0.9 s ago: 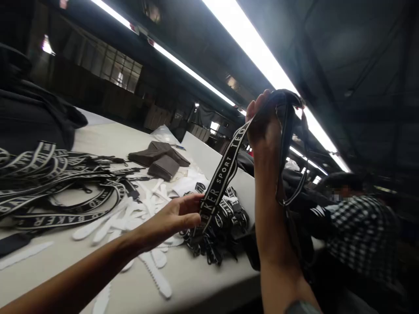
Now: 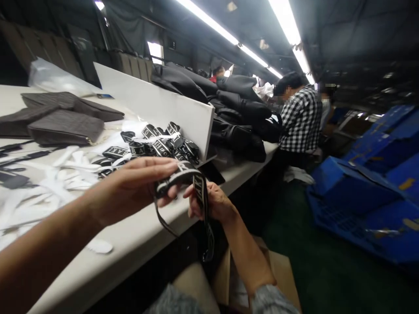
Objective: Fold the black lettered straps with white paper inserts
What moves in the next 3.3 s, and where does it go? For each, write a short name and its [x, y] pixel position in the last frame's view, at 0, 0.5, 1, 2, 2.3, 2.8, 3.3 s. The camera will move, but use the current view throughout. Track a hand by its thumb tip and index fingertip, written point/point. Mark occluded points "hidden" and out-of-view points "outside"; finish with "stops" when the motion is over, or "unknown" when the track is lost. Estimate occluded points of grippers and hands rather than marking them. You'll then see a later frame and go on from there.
black lettered strap: [187, 179] [201, 167] hidden hidden hidden hidden [15, 194]
left hand: [181, 169]/[180, 187] [184, 169]/[190, 157] [166, 172]/[186, 141] [148, 145]/[171, 128] [137, 114]/[155, 97] [134, 114]/[146, 100] [108, 105]/[108, 100]
right hand: [205, 186]/[183, 199] [206, 153]/[200, 159] [164, 146]/[161, 146] [149, 170]/[165, 140] [162, 192]/[164, 179] [155, 196]/[147, 204] [138, 255]/[111, 270]

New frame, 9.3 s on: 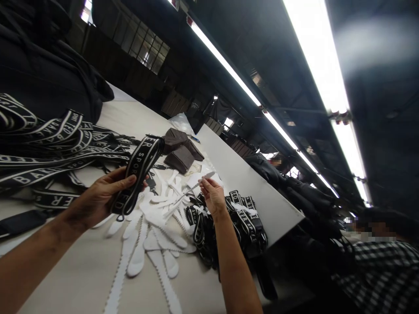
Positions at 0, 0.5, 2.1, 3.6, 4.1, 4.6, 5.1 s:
black lettered strap: [138, 174] [207, 222] [214, 254] [207, 252] [222, 251] [210, 263] [200, 273]
white paper strip: [195, 186] [206, 206] [222, 246] [206, 225] [223, 236] [212, 253] [202, 266]
left hand: [140, 181]/[141, 172] [207, 227]/[205, 214] [223, 260]/[218, 257] [212, 259]/[202, 251] [231, 253]/[219, 240] unknown
right hand: [203, 180]/[205, 179] [218, 220]/[220, 217] [252, 250]/[246, 244] [241, 212]/[236, 214] [248, 255]/[235, 248] unknown

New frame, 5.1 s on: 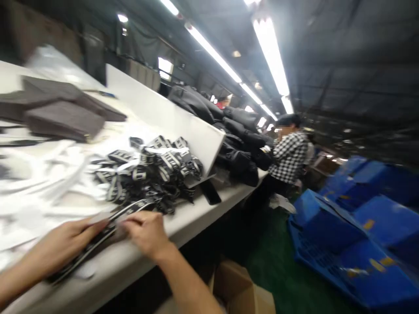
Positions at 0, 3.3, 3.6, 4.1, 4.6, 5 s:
black lettered strap: [111, 229] [124, 229] [131, 220] [178, 164] [167, 160] [167, 160]
white paper strip: [113, 222] [126, 211] [130, 206] [173, 160] [164, 154] [164, 154]
left hand: [113, 217]/[113, 228] [126, 206]/[117, 212] [119, 196]/[116, 203] [3, 164]/[17, 172] outside outside
right hand: [117, 226]/[112, 230] [137, 216]/[131, 229] [136, 204]/[141, 206] [167, 157]/[166, 161] [74, 137]/[86, 135] outside

